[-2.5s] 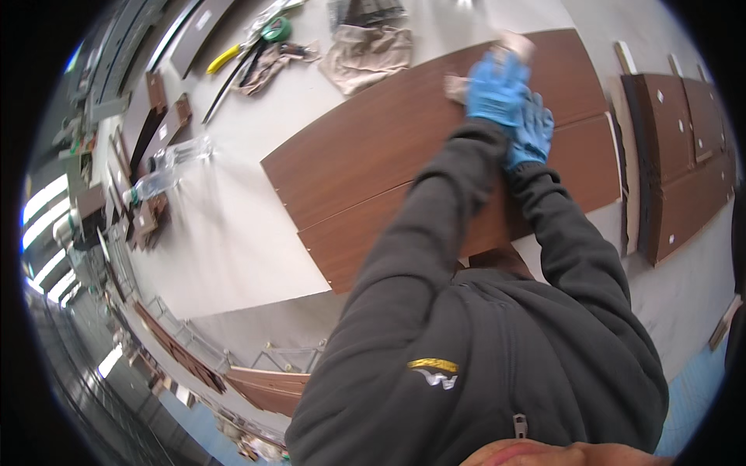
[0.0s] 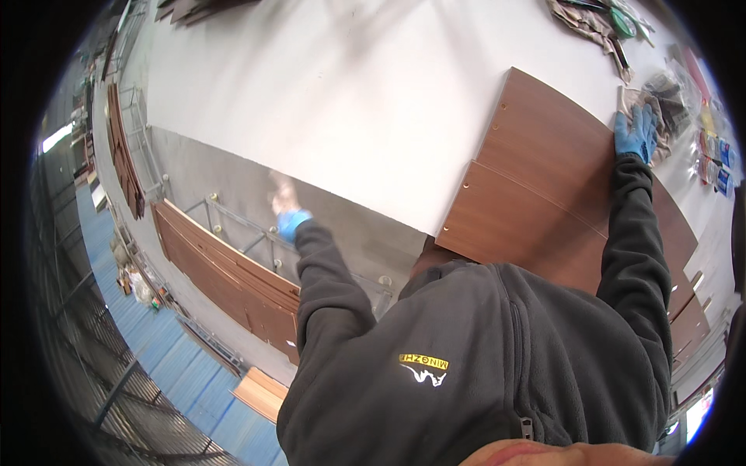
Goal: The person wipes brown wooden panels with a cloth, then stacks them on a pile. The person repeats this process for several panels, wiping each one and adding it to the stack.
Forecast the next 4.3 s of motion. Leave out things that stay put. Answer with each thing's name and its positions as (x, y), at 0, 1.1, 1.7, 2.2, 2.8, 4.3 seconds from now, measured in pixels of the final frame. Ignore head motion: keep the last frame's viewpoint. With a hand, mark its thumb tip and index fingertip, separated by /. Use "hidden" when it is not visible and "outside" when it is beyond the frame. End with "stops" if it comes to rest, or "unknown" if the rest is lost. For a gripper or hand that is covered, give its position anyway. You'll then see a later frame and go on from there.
small crumpled beige cloth: (283, 193) (365, 107) (434, 183) (292, 94) (257, 170) (261, 132)
left hand: (285, 198)/(285, 198) (383, 125)/(373, 109) (436, 210)/(446, 196) (292, 102)/(283, 95) (262, 160)/(263, 159) (272, 137)/(265, 131)
right hand: (620, 114)/(638, 105) (510, 170)/(531, 139) (503, 195)/(521, 169) (505, 193)/(521, 167) (504, 193)/(521, 167) (460, 25)/(476, 5)

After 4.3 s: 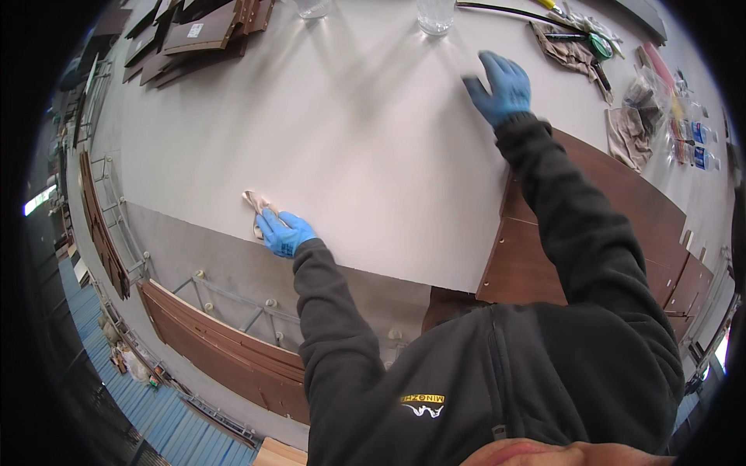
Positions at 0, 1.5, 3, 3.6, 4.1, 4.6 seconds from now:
small crumpled beige cloth: (261, 210) (437, 7) (422, 147) (264, 246) (307, 186) (307, 186)
long brown wooden panel: (577, 274) (577, 274) (577, 274) (577, 274) (570, 261) (575, 259)
left hand: (275, 215)/(266, 209) (445, 28)/(438, 18) (413, 164)/(409, 144) (255, 245)/(252, 237) (356, 233)/(311, 232) (437, 263)/(409, 257)
right hand: (468, 77)/(482, 55) (518, 149)/(528, 123) (517, 143)/(527, 123) (527, 145)/(538, 125) (636, 278)/(645, 277) (649, 288)/(653, 287)

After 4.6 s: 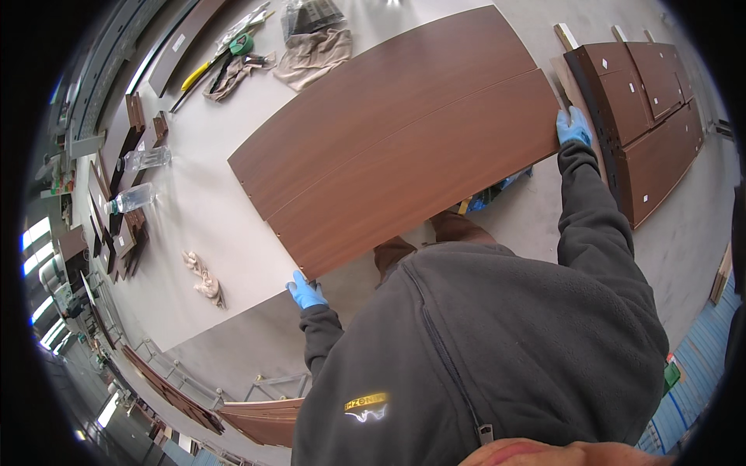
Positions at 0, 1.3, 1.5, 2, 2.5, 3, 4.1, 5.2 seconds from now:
long brown wooden panel: (429, 169) (427, 181) (427, 182) (429, 177) (429, 175) (426, 173) (390, 107) (379, 103)
left hand: (293, 272)/(288, 278) (293, 265)/(290, 278) (294, 265)/(289, 278) (293, 265)/(289, 273) (294, 264)/(289, 275) (293, 264)/(292, 274) (264, 240)/(272, 243) (526, 209)/(527, 203)
right hand: (560, 112)/(570, 107) (439, 135)/(438, 106) (477, 112)/(478, 91) (391, 239)/(373, 216) (602, 143)/(619, 144) (549, 95)/(551, 102) (436, 34)/(439, 15) (486, 115)/(490, 87)

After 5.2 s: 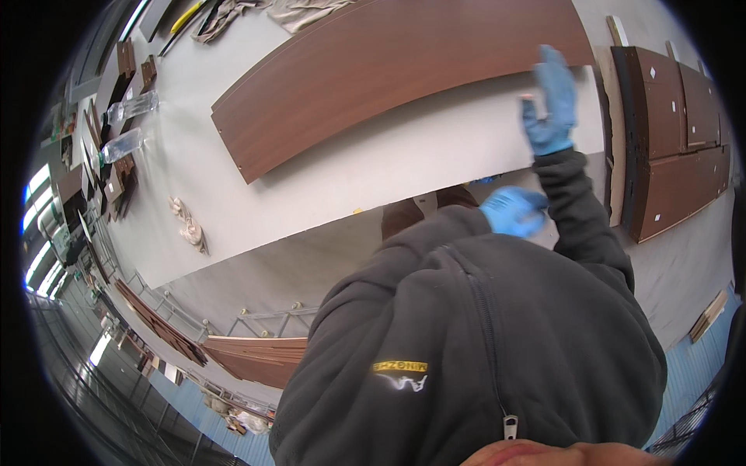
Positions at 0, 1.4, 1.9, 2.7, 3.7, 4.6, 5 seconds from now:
long brown wooden panel: (402, 61) (402, 61) (402, 61) (395, 131) (397, 158) (393, 217) (499, 238)
long brown wooden panel: hidden hidden hidden (379, 75) (383, 108) (403, 159) (444, 248)
left hand: (536, 210)/(538, 203) (253, 313)/(261, 277) (345, 223)/(316, 200) (351, 200)/(388, 184) (353, 194)/(386, 168) (359, 261)/(365, 245) (449, 269)/(469, 267)
right hand: (515, 96)/(528, 65) (288, 284)/(281, 266) (330, 144)/(317, 125) (416, 84)/(430, 65) (399, 115)/(397, 73) (417, 207)/(442, 183) (553, 278)/(550, 258)

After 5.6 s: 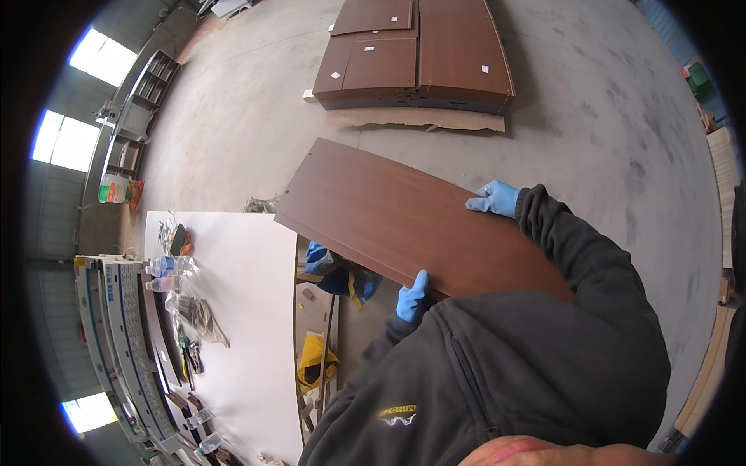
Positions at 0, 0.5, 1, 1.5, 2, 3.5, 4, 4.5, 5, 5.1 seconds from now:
long brown wooden panel: (431, 227) (440, 130) (468, 69) (460, 29) (463, 51) (472, 70) stops
long brown wooden panel: (402, 273) (408, 166) (417, 98) (399, 98) (369, 107) (367, 84) (342, 63) (339, 72) (352, 88) (353, 90)
left hand: (426, 274)/(430, 265) (430, 154)/(439, 158) (418, 95)/(426, 102) (375, 90)/(381, 95) (343, 96)/(348, 101) (343, 82)/(345, 87) (305, 88)/(310, 103) (319, 74)/(327, 78) (340, 93)/(351, 96) (344, 96)/(355, 99)
right hand: (465, 204)/(474, 211) (474, 104)/(479, 117) (479, 40)/(487, 49) (469, 22)/(479, 25) (466, 44)/(474, 48) (393, 76)/(395, 72) (366, 55)/(377, 59) (363, 60)/(373, 67) (368, 70)/(379, 72) (369, 73)/(380, 74)

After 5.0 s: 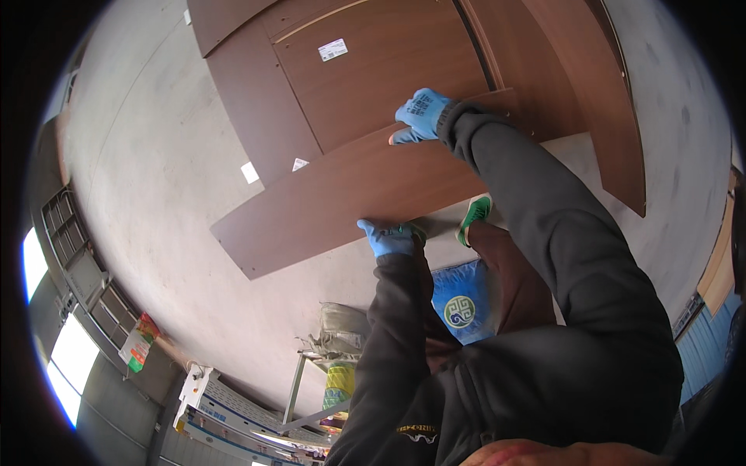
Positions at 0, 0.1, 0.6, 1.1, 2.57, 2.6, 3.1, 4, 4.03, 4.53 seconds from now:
long brown wooden panel: (367, 186) (369, 186) (379, 190) (387, 129) (500, 79) (502, 78) (514, 78) stops
left hand: (358, 220)/(377, 202) (367, 216)/(385, 202) (381, 217)/(393, 207) (428, 175)/(423, 161) (520, 82)/(517, 81) (520, 81)/(517, 81) (518, 68)/(509, 85) (564, 282)/(571, 273) (570, 283)/(575, 274) (610, 240)/(609, 232)
right hand: (392, 140)/(409, 118) (394, 141)/(410, 119) (413, 141)/(428, 125) (513, 134)/(530, 136) (566, 75)/(578, 76) (572, 76)/(582, 78) (571, 208)/(583, 211) (636, 332)/(638, 310) (636, 337)/(637, 315) (596, 362)/(586, 355)

